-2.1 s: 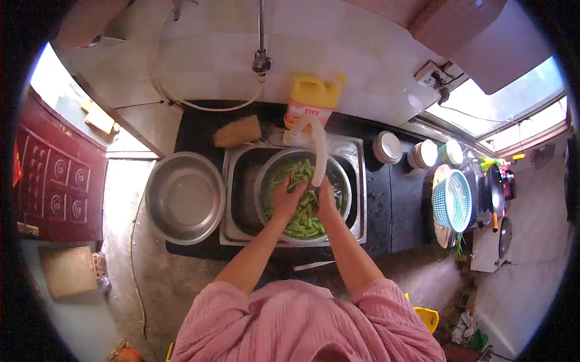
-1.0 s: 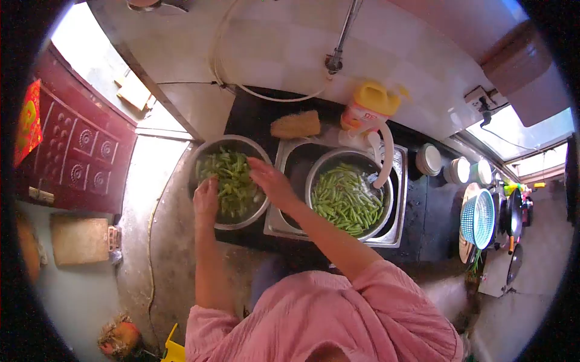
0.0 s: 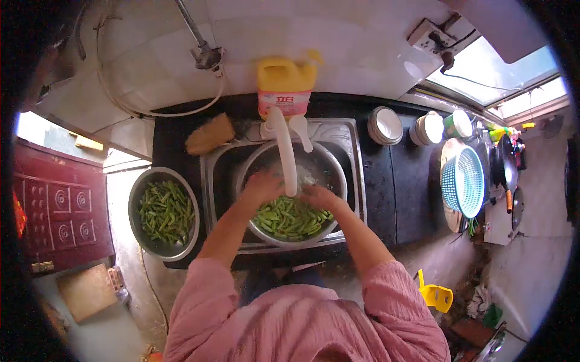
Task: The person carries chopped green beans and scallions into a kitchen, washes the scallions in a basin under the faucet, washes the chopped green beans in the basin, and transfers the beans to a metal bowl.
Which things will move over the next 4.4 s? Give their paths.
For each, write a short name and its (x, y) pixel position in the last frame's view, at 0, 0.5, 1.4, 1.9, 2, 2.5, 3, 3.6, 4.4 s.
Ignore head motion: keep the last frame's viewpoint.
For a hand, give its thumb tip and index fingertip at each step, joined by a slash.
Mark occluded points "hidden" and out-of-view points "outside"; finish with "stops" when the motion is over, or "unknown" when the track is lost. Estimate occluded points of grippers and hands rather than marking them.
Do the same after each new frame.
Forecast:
chopped green beans: (290, 215) (291, 216) (282, 198) (161, 205) (159, 212) (165, 213) stops
left hand: (285, 192)/(280, 179) (294, 201)/(279, 191) (267, 195)/(254, 182) (139, 217)/(136, 206) (138, 224)/(137, 213) (231, 221)/(228, 213) (275, 180)/(266, 165) (291, 209)/(288, 208) (257, 201)/(263, 195)
right hand: (299, 197)/(302, 186) (299, 190)/(292, 192) (276, 181)/(273, 179) (147, 211)/(153, 192) (152, 218)/(155, 201) (314, 191)/(312, 181) (297, 173)/(297, 159) (297, 210)/(299, 205) (268, 200)/(263, 194)

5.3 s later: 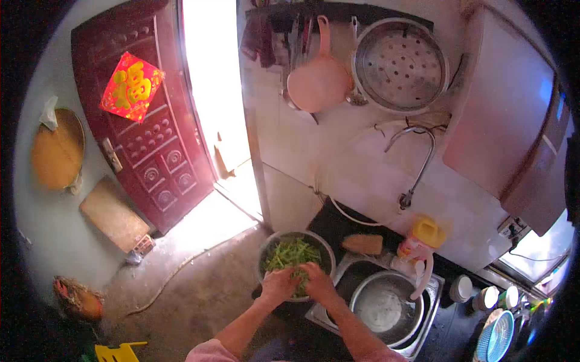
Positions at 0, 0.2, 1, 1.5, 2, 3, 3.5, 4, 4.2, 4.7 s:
left hand: (299, 277)/(295, 267) (287, 240)/(284, 231) (282, 105)/(280, 95) (307, 189)/(306, 194) (397, 298)/(399, 293) (377, 321)/(378, 326) (353, 287)/(355, 288) (353, 278)/(354, 276) (381, 291)/(382, 289) (377, 299)/(380, 287)
right hand: (304, 279)/(303, 266) (305, 290)/(305, 277) (324, 297)/(329, 292) (365, 319)/(366, 314) (405, 308)/(408, 300) (376, 327)/(378, 326) (405, 321)/(406, 317) (376, 332)/(375, 331) (384, 326)/(382, 324) (388, 313)/(400, 301)

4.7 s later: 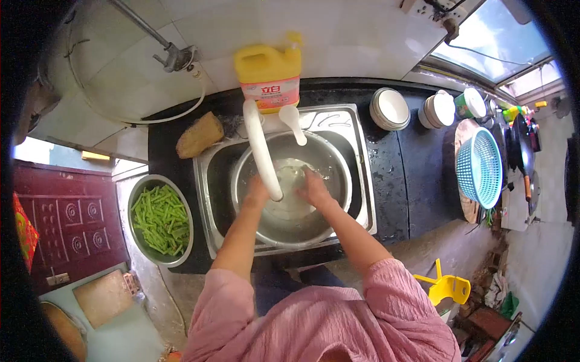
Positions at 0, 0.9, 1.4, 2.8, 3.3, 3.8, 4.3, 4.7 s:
left hand: (276, 179)/(269, 162) (278, 187)/(285, 189) (266, 194)/(263, 210) (256, 210)/(261, 209) (158, 227)/(160, 221) (187, 243)/(190, 237) (218, 229)/(224, 225) (233, 218)/(240, 215)
right hand: (298, 191)/(305, 167) (282, 196)/(281, 192) (304, 193)/(303, 184) (258, 226)/(252, 218) (300, 183)/(305, 176) (273, 154)/(269, 156) (268, 153)/(267, 157) (275, 197)/(274, 194)

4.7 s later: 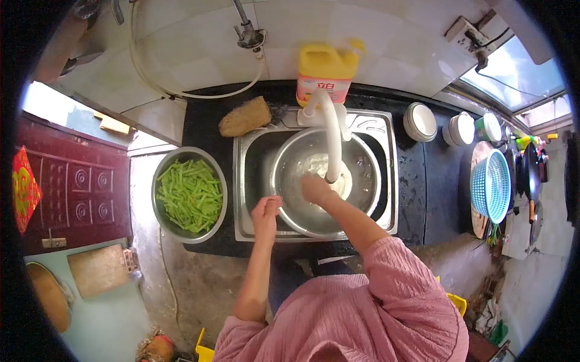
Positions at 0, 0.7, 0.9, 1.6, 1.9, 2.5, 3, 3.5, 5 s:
left hand: (272, 199)/(278, 198) (281, 202)/(287, 201) (286, 204)/(293, 204) (203, 205)/(198, 196) (223, 219)/(221, 211) (245, 220)/(245, 213) (254, 216)/(254, 211) (253, 218)/(255, 213) (267, 204)/(274, 206)
right hand: (307, 189)/(306, 186) (323, 226)/(322, 221) (322, 225)/(318, 221) (317, 190)/(319, 182) (294, 184)/(295, 183) (300, 181)/(296, 178) (321, 172)/(327, 168) (288, 175)/(284, 174) (328, 201)/(330, 199)

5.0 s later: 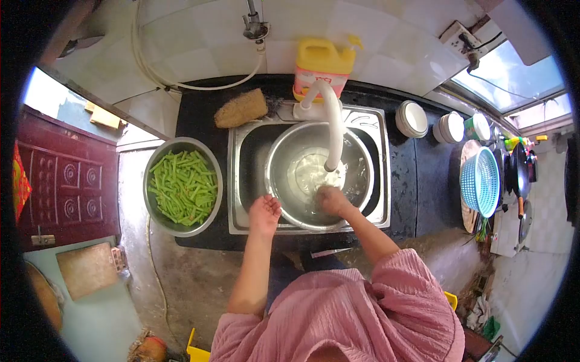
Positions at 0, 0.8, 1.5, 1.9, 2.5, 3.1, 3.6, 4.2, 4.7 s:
left hand: (262, 196)/(269, 198) (258, 200)/(266, 201) (193, 198)/(187, 189) (247, 212)/(246, 204) (252, 217)/(252, 210) (256, 218)/(257, 211) (254, 205)/(260, 202) (201, 198)/(197, 190) (246, 207)/(245, 200)
right hand: (322, 195)/(323, 193) (306, 206)/(306, 204) (333, 173)/(338, 168) (308, 175)/(312, 173) (303, 206)/(304, 205) (300, 188)/(303, 187) (275, 204)/(274, 195) (332, 180)/(337, 172) (284, 181)/(287, 180)

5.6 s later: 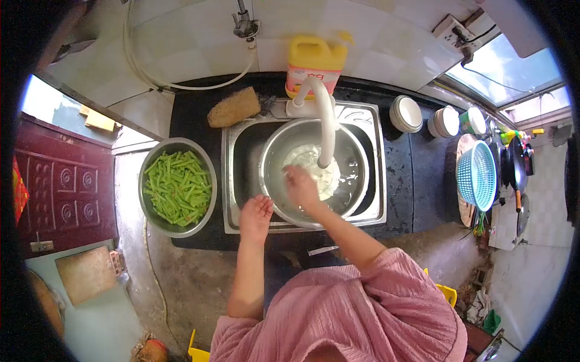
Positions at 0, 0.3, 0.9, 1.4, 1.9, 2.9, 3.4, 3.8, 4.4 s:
wide stainless steel basin: (314, 173) (314, 173) (314, 173) (314, 173) (314, 173) (314, 173) (325, 185) (348, 198) (324, 187)
left hand: (251, 198)/(261, 197) (248, 201)/(255, 200) (244, 202)/(251, 201) (242, 206)/(245, 202) (184, 202)/(186, 195) (264, 194)/(262, 191) (276, 199)/(270, 205) (295, 210)/(293, 216) (272, 211)/(272, 219)
right hand: (289, 181)/(287, 170) (303, 151)/(307, 142) (269, 166)/(270, 169) (310, 155)/(313, 146) (298, 152)/(298, 154) (360, 165)/(366, 168) (375, 172)/(380, 176) (398, 158)/(397, 164) (385, 153)/(384, 157)

